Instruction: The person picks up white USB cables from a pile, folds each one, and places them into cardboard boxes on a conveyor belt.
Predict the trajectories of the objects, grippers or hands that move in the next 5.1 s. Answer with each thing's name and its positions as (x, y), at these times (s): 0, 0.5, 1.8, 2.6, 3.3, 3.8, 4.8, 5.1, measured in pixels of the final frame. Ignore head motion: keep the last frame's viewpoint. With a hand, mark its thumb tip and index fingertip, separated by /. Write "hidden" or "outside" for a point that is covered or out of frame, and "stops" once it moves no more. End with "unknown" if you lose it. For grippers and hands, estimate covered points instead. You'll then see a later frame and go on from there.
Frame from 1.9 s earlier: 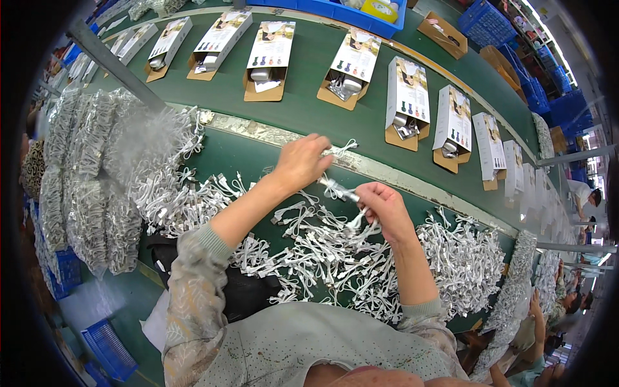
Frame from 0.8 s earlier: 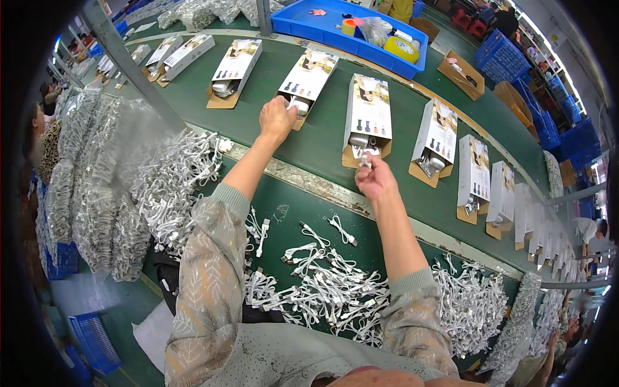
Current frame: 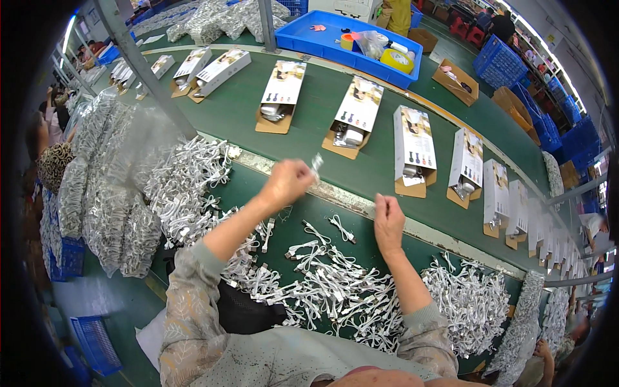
white USB cable: hidden hidden (274, 134) (329, 125) (329, 125) (329, 125) hidden hidden
white USB cable: (341, 229) (341, 229) (341, 229) (341, 229) (331, 121) hidden hidden hidden
white USB cable: hidden hidden (287, 250) (287, 250) (287, 250) (306, 238) (305, 134) hidden
left hand: (314, 177)/(308, 179) (322, 160)/(321, 141) (275, 132)/(271, 135) (284, 208)/(303, 204) (326, 139)/(332, 130) (291, 232)/(293, 225) (298, 130)/(295, 130) (338, 233)/(353, 225)
right hand: (378, 198)/(379, 203) (374, 207)/(380, 216) stops

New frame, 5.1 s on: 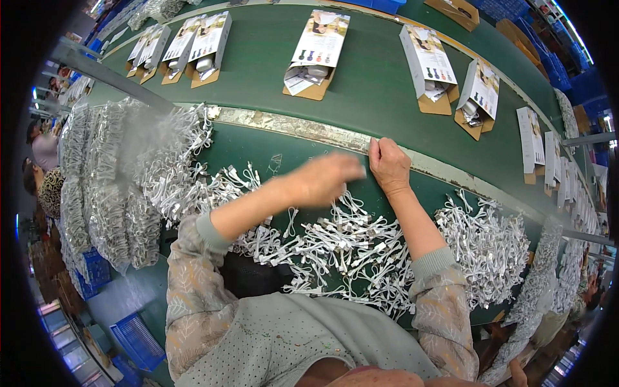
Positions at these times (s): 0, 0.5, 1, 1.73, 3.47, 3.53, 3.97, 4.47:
white USB cable: hidden (305, 156) (264, 72) hidden hidden hidden hidden hidden
white USB cable: hidden hidden hidden hidden (302, 95) (303, 77) (336, 73) hidden
left hand: (337, 176)/(352, 166) (286, 162)/(284, 165) (263, 81)/(259, 83) (273, 142)/(280, 132) (301, 107)/(296, 111) (301, 92)/(294, 93) (341, 100)/(330, 95) (320, 196)/(313, 196)

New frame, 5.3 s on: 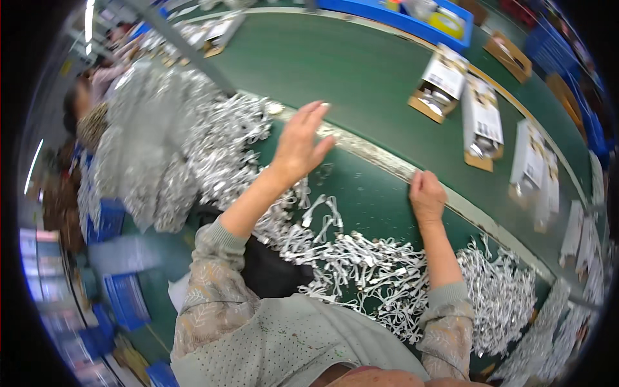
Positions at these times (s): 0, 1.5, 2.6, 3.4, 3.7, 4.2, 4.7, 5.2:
bunch of white USB cables: (242, 126) (300, 201) (325, 214) stops
white USB cable: hidden hidden (288, 120) (306, 120) (350, 126) (337, 102) (370, 96) hidden
white USB cable: hidden hidden (305, 129) (300, 134) (343, 143) (400, 133) (434, 107) hidden
white USB cable: hidden hidden hidden hidden hidden (352, 131) (352, 131) (413, 161)
left hand: (330, 135)/(322, 106) (317, 244)/(323, 228) (252, 114)/(245, 107) (292, 139)/(291, 134) (346, 132)/(348, 132) (335, 113)/(334, 106) (368, 100)/(369, 89) (299, 138)/(313, 130)
right hand: (414, 172)/(417, 182) (413, 167)/(418, 179) (413, 168)/(418, 180) (413, 170)/(418, 180) (410, 171)/(415, 181) (397, 142)/(395, 144) (430, 109)/(441, 107) (418, 168)/(422, 165)

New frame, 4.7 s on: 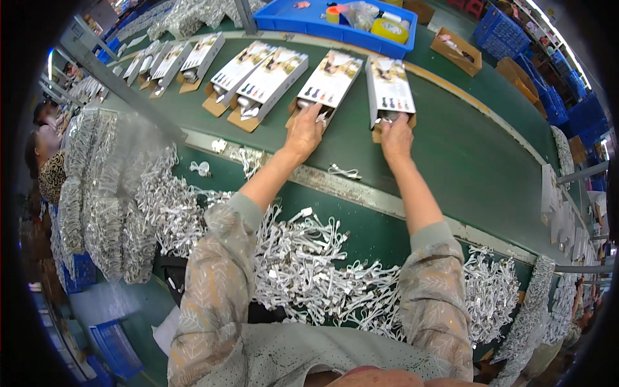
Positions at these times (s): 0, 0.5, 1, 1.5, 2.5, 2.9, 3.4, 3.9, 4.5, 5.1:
white USB cable: (344, 172) (372, 179) (317, 128) (359, 138) hidden hidden hidden hidden hidden hidden
white USB cable: (249, 162) (250, 151) (251, 142) (310, 118) hidden hidden hidden hidden hidden hidden
white USB cable: hidden hidden hidden hidden (347, 171) (349, 108) hidden hidden hidden hidden
white USB cable: hidden hidden hidden hidden (308, 187) (302, 167) (287, 110) hidden hidden hidden
white USB cable: hidden hidden hidden hidden hidden hidden hidden (319, 189) (324, 99) hidden
white USB cable: hidden hidden hidden hidden hidden hidden hidden hidden (286, 197) (298, 194)
white USB cable: hidden hidden hidden hidden hidden hidden hidden hidden (273, 197) (285, 192)
left hand: (318, 122)/(318, 110) (251, 170)/(265, 160) (253, 152)/(248, 152) (305, 125)/(306, 117) (294, 198)/(289, 190) (289, 183)/(283, 185) (288, 117)/(284, 121) (287, 213)/(291, 196) (268, 194)/(269, 192) (274, 190)/(277, 185)
right hand: (384, 122)/(396, 118) (377, 186)/(381, 182) (314, 141)/(312, 138) (374, 131)/(364, 131) (357, 186)/(352, 185) (351, 116)/(347, 116) (325, 158)/(327, 162) (329, 202)/(332, 203) (325, 108)/(325, 110) (303, 200)/(300, 200)

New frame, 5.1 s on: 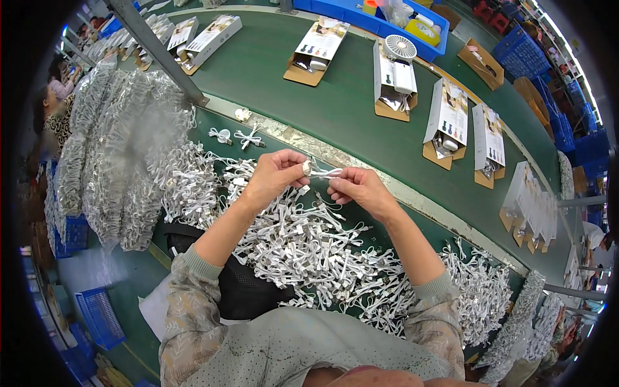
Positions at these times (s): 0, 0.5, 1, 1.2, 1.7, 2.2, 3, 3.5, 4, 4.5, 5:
white USB cable: (327, 174) (346, 112) hidden hidden hidden hidden hidden hidden hidden hidden hidden
white USB cable: (313, 170) (311, 139) (273, 128) (247, 97) (264, 82) hidden hidden hidden hidden hidden hidden
white USB cable: hidden hidden hidden hidden (350, 203) (348, 180) (338, 176) (340, 176) (339, 175) (334, 174) (335, 140)
white USB cable: (250, 138) (250, 138) hidden hidden hidden (233, 133) (451, 191) stops
white USB cable: (251, 135) (251, 135) (251, 135) (251, 135) (251, 135) (251, 135) (251, 135) (242, 115) (365, 161) stops
white USB cable: hidden hidden hidden hidden hidden hidden hidden hidden hidden (283, 149) (277, 101)
left hand: (304, 166)/(306, 162) (294, 137)/(295, 139) (256, 132)/(258, 131) (237, 106)/(240, 103) (268, 87)/(269, 86) (239, 139)/(236, 136) (277, 104)/(275, 96) (267, 115)/(262, 116) (287, 131)/(279, 127) (282, 154)/(274, 159) (275, 112)/(276, 113)
right hand: (332, 180)/(327, 181) (347, 128)/(340, 125) (333, 113)/(335, 125) (309, 196)/(309, 176) (348, 186)/(349, 183) (361, 170)/(362, 161) (356, 170)/(358, 170) (357, 171)/(359, 170) (358, 170)/(361, 169) (350, 168)/(354, 167) (347, 154)/(345, 155)

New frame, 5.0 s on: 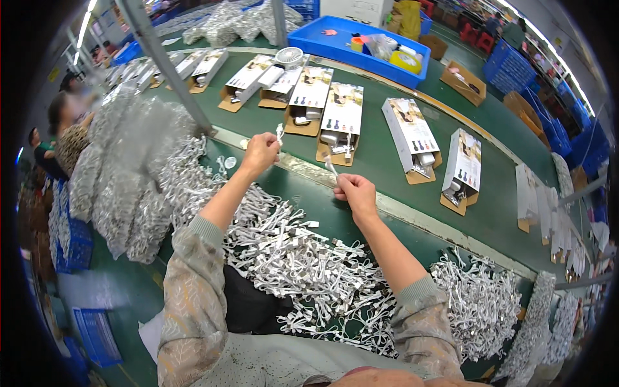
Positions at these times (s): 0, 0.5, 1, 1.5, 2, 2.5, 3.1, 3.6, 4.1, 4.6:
white USB cable: (331, 166) (359, 152) (358, 144) hidden hidden hidden hidden hidden hidden hidden
white USB cable: (280, 134) (288, 143) (326, 118) hidden hidden hidden hidden hidden hidden hidden
white USB cable: hidden hidden hidden hidden (365, 224) (366, 145) (400, 149) hidden hidden hidden
white USB cable: hidden hidden hidden hidden (341, 222) (313, 185) (309, 206) (317, 181) (309, 117) (329, 117)
white USB cable: hidden hidden hidden hidden (353, 230) (353, 227) (353, 227) (349, 228) (378, 139) hidden
left hand: (278, 144)/(279, 145) (285, 152)/(285, 152) (327, 126)/(322, 122) (340, 238)/(347, 212) (335, 226)/(333, 224) (309, 188)/(308, 188) (302, 213)/(305, 203) (306, 188)/(305, 185) (304, 123)/(300, 124) (312, 167)/(319, 158)
right hand: (342, 178)/(340, 180) (369, 163)/(368, 166) (360, 146)/(359, 150) (359, 229)/(362, 218) (366, 227)/(365, 232) (364, 153)/(364, 154) (393, 148)/(392, 154) (353, 241)/(361, 236) (381, 146)/(385, 148) (341, 201)/(341, 189)

